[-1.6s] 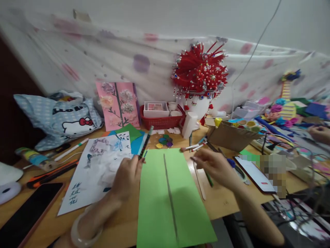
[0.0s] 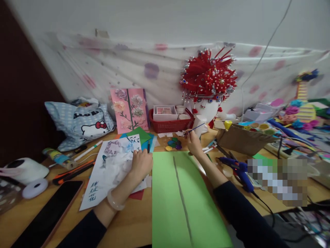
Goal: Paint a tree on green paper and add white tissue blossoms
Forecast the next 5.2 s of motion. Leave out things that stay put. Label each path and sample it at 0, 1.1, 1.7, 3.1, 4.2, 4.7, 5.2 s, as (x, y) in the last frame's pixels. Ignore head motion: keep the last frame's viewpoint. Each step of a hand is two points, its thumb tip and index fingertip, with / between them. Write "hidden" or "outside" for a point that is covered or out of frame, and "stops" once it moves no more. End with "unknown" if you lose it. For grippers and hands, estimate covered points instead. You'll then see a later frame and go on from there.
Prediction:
thin blue paintbrush: (194, 129) (189, 135) (192, 132) (187, 150) stops
left hand: (150, 156)/(150, 159) (160, 167)/(161, 159) (160, 167)/(161, 160) (158, 172)/(160, 163) stops
right hand: (187, 133)/(184, 134) (184, 140)/(181, 140) (185, 136)/(186, 140) (181, 149)/(182, 153) stops

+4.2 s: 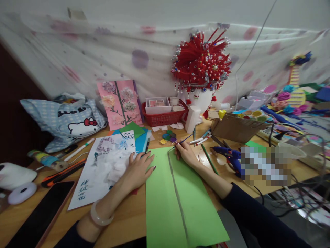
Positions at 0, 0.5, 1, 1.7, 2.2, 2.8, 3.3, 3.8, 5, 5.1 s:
thin blue paintbrush: (180, 142) (181, 142) (181, 143) (182, 141) (182, 141) (181, 141) (182, 141) hidden (185, 127) (184, 128)

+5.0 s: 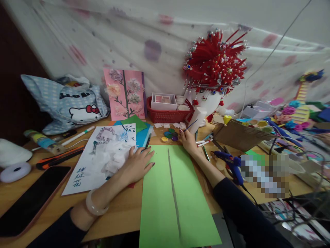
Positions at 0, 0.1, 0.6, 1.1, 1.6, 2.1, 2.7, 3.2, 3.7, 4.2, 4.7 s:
thin blue paintbrush: (189, 127) (188, 128) (183, 126) (178, 133) (174, 133) (175, 132) (174, 133) (174, 133) (180, 127) (181, 129) (173, 134)
right hand: (181, 131)/(181, 135) (180, 131)/(180, 135) (179, 129)/(180, 133) (174, 134)/(176, 141) (169, 138)/(171, 143) (171, 136)/(172, 141) (168, 138)/(171, 143) (169, 139)/(171, 144) (176, 133)/(174, 133) (176, 133)/(176, 132) (170, 140)/(170, 129)

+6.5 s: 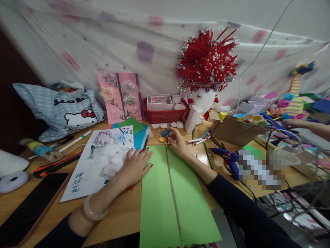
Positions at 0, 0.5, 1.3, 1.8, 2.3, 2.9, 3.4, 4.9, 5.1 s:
thin blue paintbrush: (169, 135) (170, 133) (170, 134) (172, 133) (170, 133) (184, 123) (184, 124) (170, 133) (171, 132)
right hand: (167, 138)/(167, 130) (168, 137)/(170, 131) (168, 139)/(170, 134) (169, 136)/(172, 133) (168, 137)/(170, 135) (179, 128)/(182, 127) (178, 129)/(180, 127) (167, 138)/(170, 135) (168, 137)/(170, 135)

